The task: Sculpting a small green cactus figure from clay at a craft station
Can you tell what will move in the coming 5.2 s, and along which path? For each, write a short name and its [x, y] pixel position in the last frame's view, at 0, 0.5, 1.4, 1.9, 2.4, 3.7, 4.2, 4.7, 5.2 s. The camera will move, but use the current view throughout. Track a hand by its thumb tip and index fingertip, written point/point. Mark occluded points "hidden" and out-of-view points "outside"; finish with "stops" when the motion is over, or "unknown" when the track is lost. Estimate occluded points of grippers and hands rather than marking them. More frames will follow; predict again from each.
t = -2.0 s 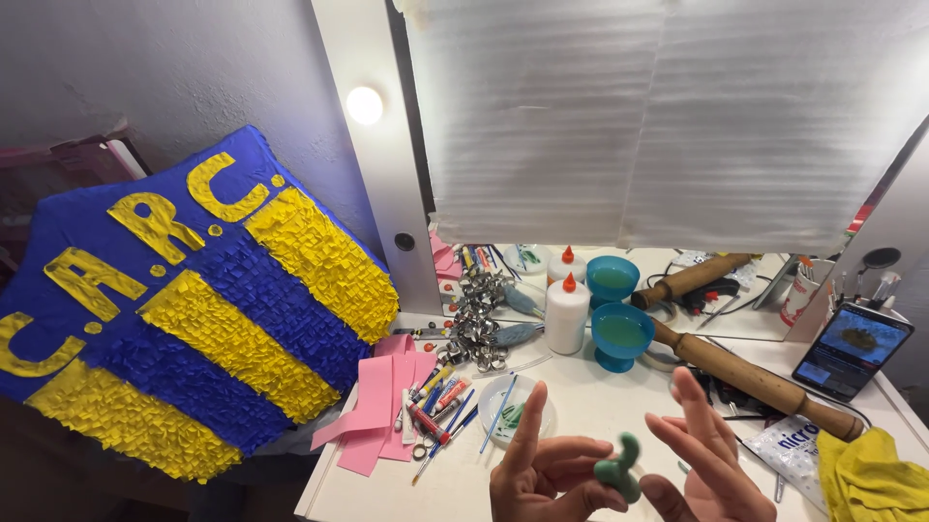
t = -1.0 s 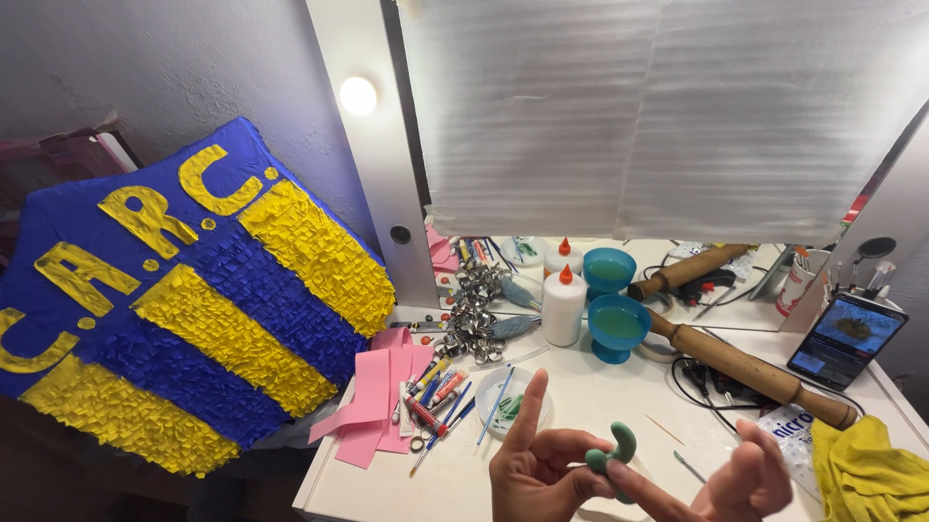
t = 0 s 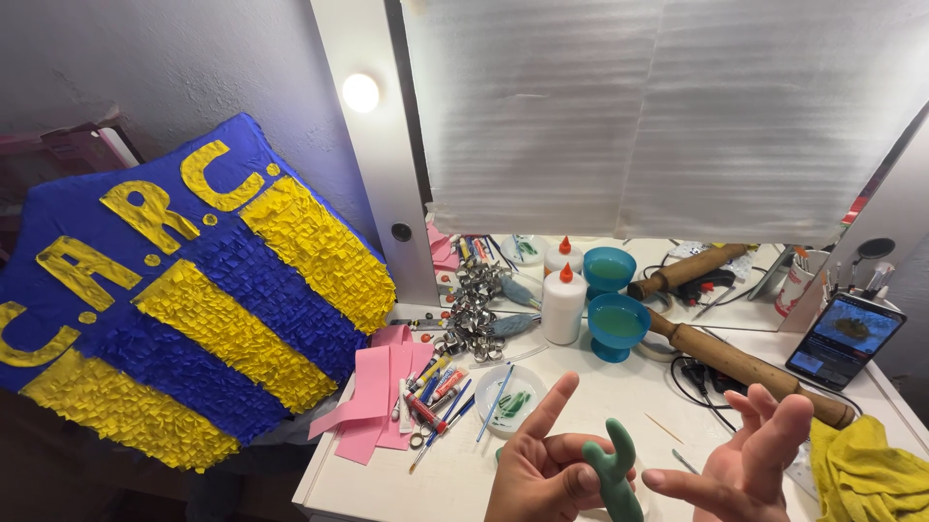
left hand: [595, 469]/[571, 381] [597, 459]/[589, 386] [591, 456]/[582, 385] [596, 455]/[605, 399] [602, 464]/[616, 405] [594, 470]/[630, 430] [606, 471]/[628, 438] [605, 470]/[644, 462] [616, 496]/[650, 468]
right hand: outside/[644, 482] [654, 462]/[624, 480] outside/[647, 493] [645, 445]/[628, 453] [615, 485]/[728, 441] [626, 471]/[684, 432] [641, 484]/[639, 453] [634, 506]/[635, 469] [641, 491]/[634, 479]

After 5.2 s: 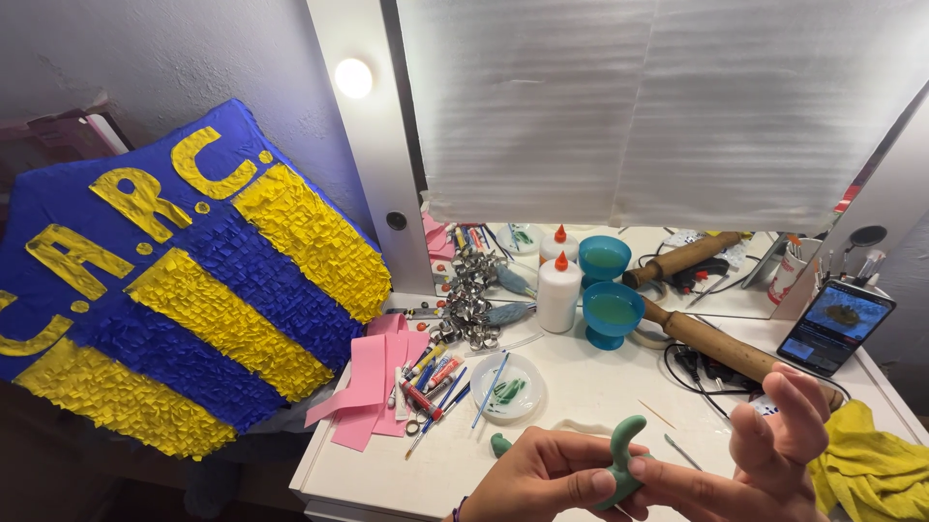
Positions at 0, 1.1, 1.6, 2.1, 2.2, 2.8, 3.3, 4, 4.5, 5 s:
green clay cactus: [621, 464] [618, 462] [620, 449] [605, 446] [599, 444] [606, 412] [659, 445] [669, 442] stops
white clay dish: [584, 428] [584, 428] [584, 428] [584, 428] [584, 428] [584, 428] [603, 468] [606, 462] [576, 423] [569, 434]
left hand: [612, 478]/[646, 452] [611, 478]/[643, 448] [608, 470]/[633, 422] [593, 456]/[611, 404] [591, 451]/[607, 400] [594, 422]/[574, 374] [587, 457]/[564, 414] [596, 445]/[591, 428] [522, 405]/[586, 406] [501, 396]/[587, 380]
right hand: [637, 473]/[630, 462] [634, 473]/[636, 459] [650, 503]/[634, 418] [606, 478]/[672, 490] [635, 494]/[667, 452] [623, 413]/[634, 365] [663, 432]/[672, 407] [616, 467]/[609, 424] [626, 453]/[602, 433] [614, 486]/[626, 395]

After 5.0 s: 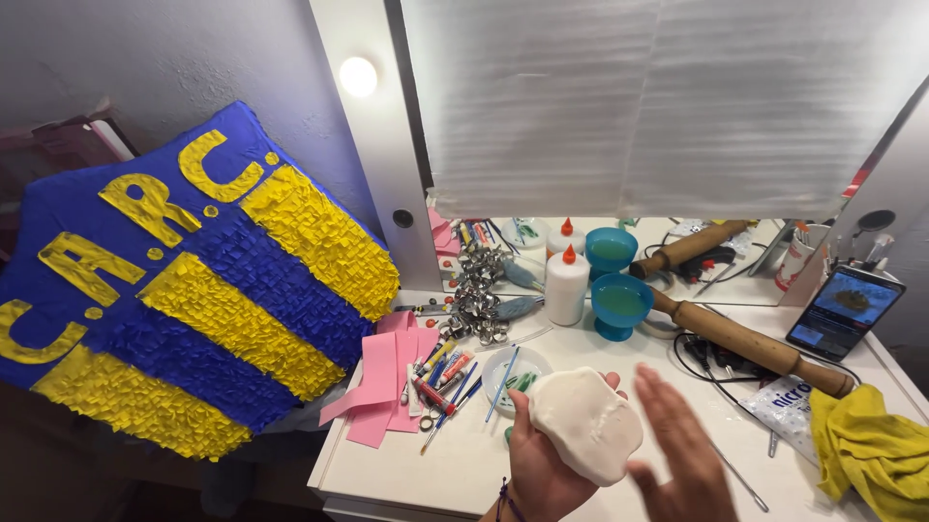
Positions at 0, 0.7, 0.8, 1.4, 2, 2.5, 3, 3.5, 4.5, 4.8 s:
white clay dish: [585, 423] [580, 428] [579, 428] [623, 431] [597, 462] [592, 471] [601, 473] [605, 473] [684, 496] [670, 469]
left hand: [512, 388]/[597, 370] [503, 400]/[606, 375] [503, 398]/[604, 374] [614, 452]/[583, 376] [567, 413]/[557, 387] [577, 444]/[571, 422] [562, 433]/[572, 428] [566, 430]/[572, 423] [629, 490]/[656, 476] [597, 430]/[642, 407]
right hand: [628, 473]/[637, 383] [614, 477]/[614, 401] [596, 478]/[605, 404] [677, 419]/[602, 378] [609, 453]/[604, 400] [600, 479]/[608, 427] [627, 475]/[643, 433] [670, 460]/[686, 417] outside/[818, 462] [720, 449]/[759, 401]

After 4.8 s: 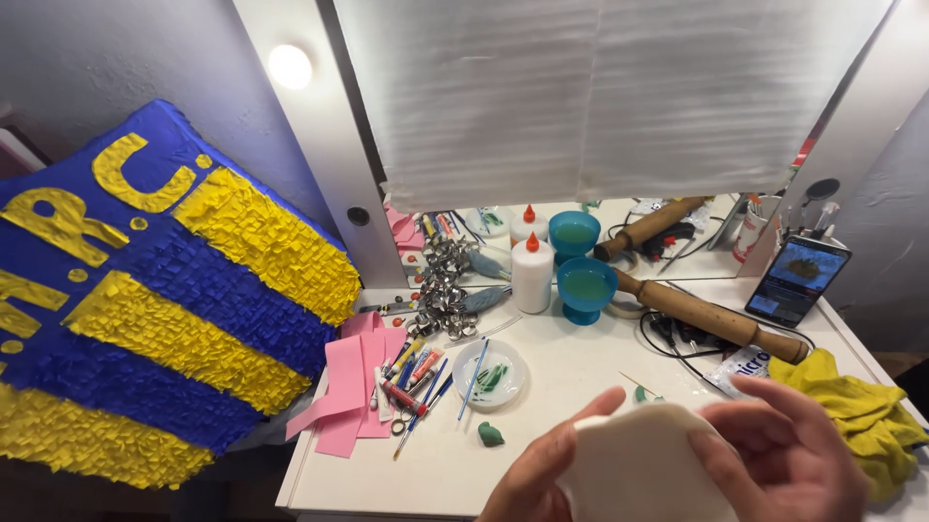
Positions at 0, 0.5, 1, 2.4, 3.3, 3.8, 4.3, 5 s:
white clay dish: [646, 471] [570, 449] [568, 450] [572, 450] [583, 453] [587, 454] [576, 454] [574, 451]
left hand: [571, 430]/[615, 398] [549, 421]/[547, 401] [550, 409]/[556, 411] [550, 413]/[553, 414] [574, 414]/[578, 422] [584, 412]/[590, 414] [527, 415]/[529, 418] [520, 430]/[516, 448]
right hand: [694, 435]/[730, 382] [592, 437]/[600, 406] [583, 422]/[578, 393] [590, 426]/[607, 373] [601, 436]/[621, 388] [610, 443]/[638, 388] [626, 464]/[655, 406] [541, 500]/[558, 422]

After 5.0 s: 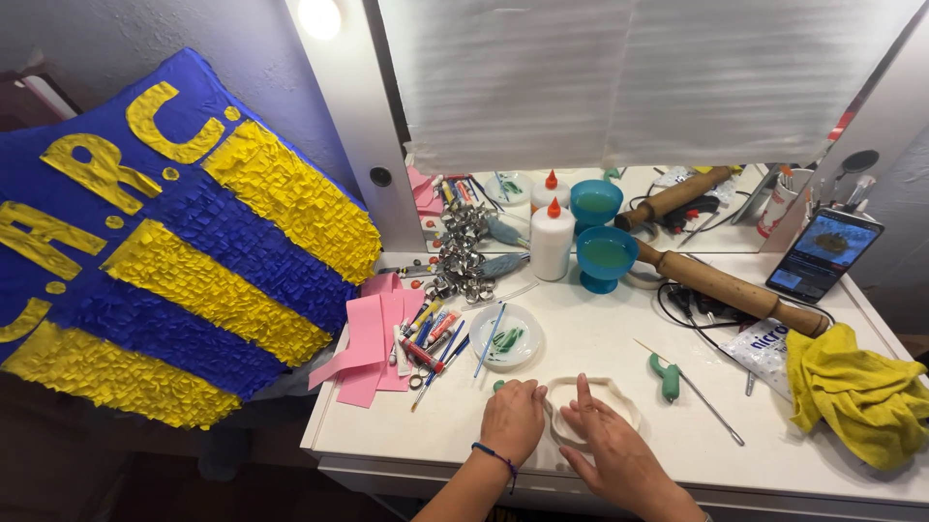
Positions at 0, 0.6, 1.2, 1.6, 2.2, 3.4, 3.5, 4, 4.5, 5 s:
white clay dish: [592, 409] [578, 412] [578, 412] [591, 414] [595, 412] [578, 412] [578, 410] [575, 417] [581, 415] [596, 410]
left hand: [540, 388]/[534, 405] [538, 394]/[529, 412] [535, 395]/[529, 413] [565, 408]/[544, 410] [546, 408]/[561, 403] [541, 401]/[522, 364] [547, 406]/[525, 365] [553, 387]/[532, 351] [558, 382]/[553, 350] [568, 376]/[571, 357]
right hand: [559, 451]/[579, 379] [560, 452]/[579, 377] [574, 445]/[584, 383] [566, 440]/[578, 394] [561, 440]/[586, 387] [575, 418]/[613, 357] [579, 412]/[591, 369] [562, 389]/[558, 333] [573, 388]/[573, 326] [618, 377]/[638, 314]

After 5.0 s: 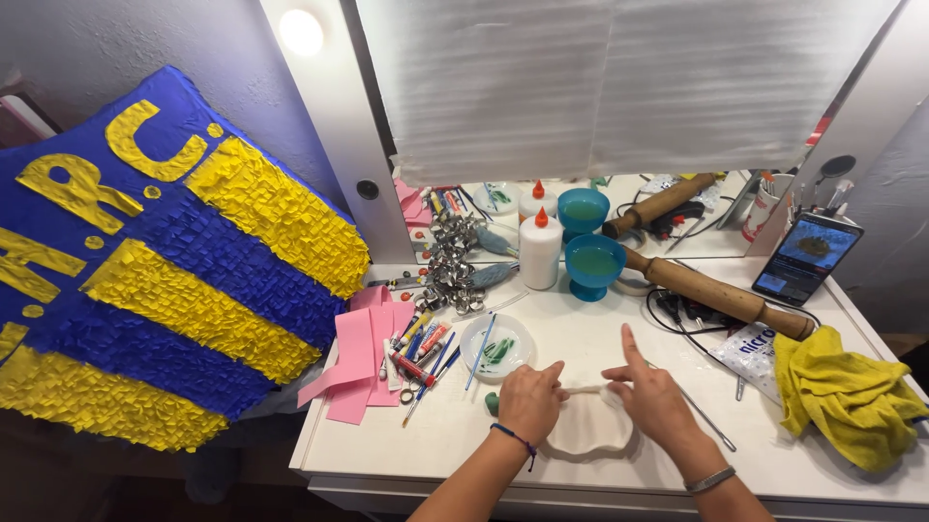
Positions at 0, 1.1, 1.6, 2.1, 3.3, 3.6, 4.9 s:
white clay dish: [588, 422] [592, 437] [513, 400] [472, 386] [462, 390] [472, 387] [474, 379]
yellow cloth: [845, 394] [845, 394] [828, 382] hidden [591, 397] [577, 337] [563, 343]
left hand: [559, 388]/[562, 368] [587, 423]/[592, 417] [492, 392]/[514, 372] [450, 389]/[457, 361] [439, 392]/[447, 366] [448, 388]/[454, 360] [441, 380]/[457, 355]
right hand: [609, 388]/[626, 323] [627, 401]/[661, 346] [854, 377]/[870, 382] unknown

